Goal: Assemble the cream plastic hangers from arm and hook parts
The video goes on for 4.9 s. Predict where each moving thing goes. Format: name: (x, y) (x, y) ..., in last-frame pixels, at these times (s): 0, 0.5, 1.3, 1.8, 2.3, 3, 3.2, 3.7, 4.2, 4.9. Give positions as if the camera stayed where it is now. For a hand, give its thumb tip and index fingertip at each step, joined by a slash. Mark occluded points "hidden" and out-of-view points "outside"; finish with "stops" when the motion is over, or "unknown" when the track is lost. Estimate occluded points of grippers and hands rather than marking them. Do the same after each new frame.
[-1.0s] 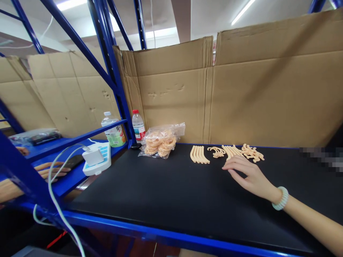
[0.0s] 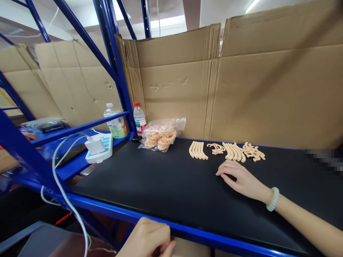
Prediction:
cream plastic hanger arm: (190, 150) (190, 150) (190, 150) (190, 150) (190, 150) (190, 150) (190, 150) (190, 150) (196, 138) (194, 137)
right hand: (223, 173)/(217, 177) (223, 174)/(218, 178) (222, 173)/(218, 177) (228, 163)/(225, 151) (242, 150)/(236, 143) (254, 147)/(248, 143) (249, 146)/(243, 144) unknown

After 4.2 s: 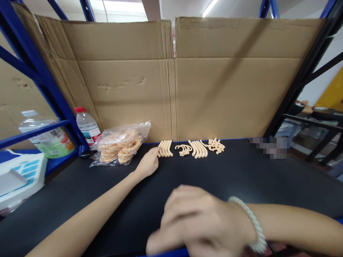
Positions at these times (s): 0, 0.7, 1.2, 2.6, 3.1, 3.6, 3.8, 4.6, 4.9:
cream plastic hanger arm: (159, 147) (157, 147) (155, 141) (170, 159) (170, 168) (171, 168) stops
cream plastic hanger hook: hidden hidden (189, 147) (193, 160) stops
left hand: (155, 159)/(162, 148) (157, 157)/(161, 154) (162, 153)/(165, 154) (185, 169)/(179, 166) (186, 173)/(180, 171) (188, 176)/(180, 172) stops

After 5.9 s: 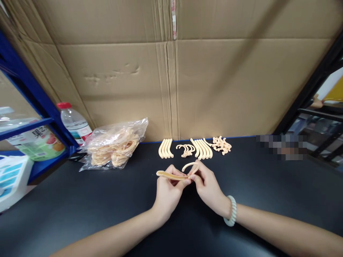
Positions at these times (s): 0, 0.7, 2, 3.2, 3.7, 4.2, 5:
cream plastic hanger arm: (171, 176) (168, 166) (166, 163) (167, 168) (169, 170) (169, 168) (172, 184)
cream plastic hanger hook: (192, 166) (197, 162) (184, 152) (179, 166) (181, 171) (183, 166) (189, 171)
cream plastic hanger arm: (196, 148) (196, 148) (201, 148) (195, 159) (197, 165) (198, 165) (209, 183)
left hand: (192, 179)/(182, 180) (188, 170)/(179, 172) (185, 168)/(183, 165) (189, 180)/(185, 176) (190, 184)/(187, 180) (189, 180)/(184, 178) (166, 164)/(162, 163)
right hand: (193, 176)/(193, 179) (189, 169)/(190, 174) (205, 144)/(200, 144) (191, 176)/(190, 168) (190, 180)/(191, 176) (188, 180)/(194, 178) (216, 175)/(215, 173)

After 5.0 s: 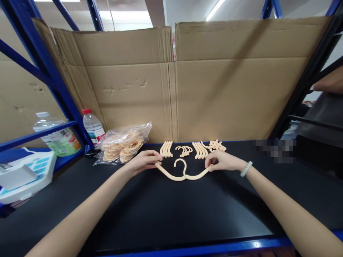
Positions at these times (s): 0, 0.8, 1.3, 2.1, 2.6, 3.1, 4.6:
left hand: (164, 158)/(162, 159) outside unknown
right hand: (208, 170)/(207, 169) (208, 179)/(210, 176) (207, 180)/(210, 177) (212, 174)/(217, 171) (211, 172)/(216, 170) (209, 171)/(213, 170) (190, 140)/(189, 142)

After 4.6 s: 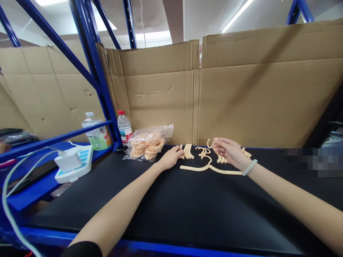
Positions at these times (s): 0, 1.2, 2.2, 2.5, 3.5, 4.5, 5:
cream plastic hanger arm: (181, 150) (204, 153) (198, 161) (199, 162) (199, 165) (198, 164) (196, 161)
cream plastic hanger hook: (210, 143) (220, 159) (220, 155) (220, 155) (220, 155) (215, 157) (210, 155)
left hand: (181, 156)/(185, 156) (206, 157)/(208, 153) (206, 166)/(203, 162) (206, 166)/(204, 162) (208, 167)/(204, 165) (212, 168)/(205, 163) (215, 171)/(210, 168)
right hand: (216, 139)/(212, 142) (217, 163)/(216, 161) (216, 163)/(217, 165) (216, 164)/(218, 166) (216, 167)/(217, 169) (213, 169)/(214, 174) (220, 158)/(217, 157)

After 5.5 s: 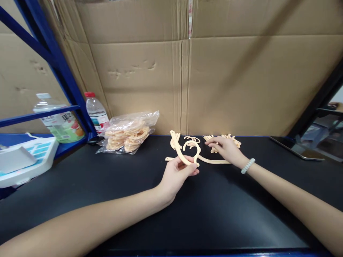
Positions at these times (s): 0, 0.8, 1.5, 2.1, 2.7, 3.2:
cream plastic hanger arm: (180, 153) (178, 153) (178, 154) (178, 155) (178, 150) (175, 142)
cream plastic hanger hook: (196, 146) (197, 147) (194, 152) (191, 155) (196, 147) (199, 133)
cream plastic hanger arm: (208, 141) (203, 137) (213, 148) (210, 153) (210, 146) (214, 152)
left hand: (199, 165)/(194, 161) (199, 165)/(194, 162) (202, 171)/(197, 167) (200, 174)/(195, 169) (199, 164)/(194, 161) (177, 144)/(176, 143)
right hand: (210, 144)/(206, 146) (210, 151)/(212, 136) (201, 164)/(200, 160) (199, 170)/(199, 166) (199, 163)/(201, 161) (217, 155)/(218, 154)

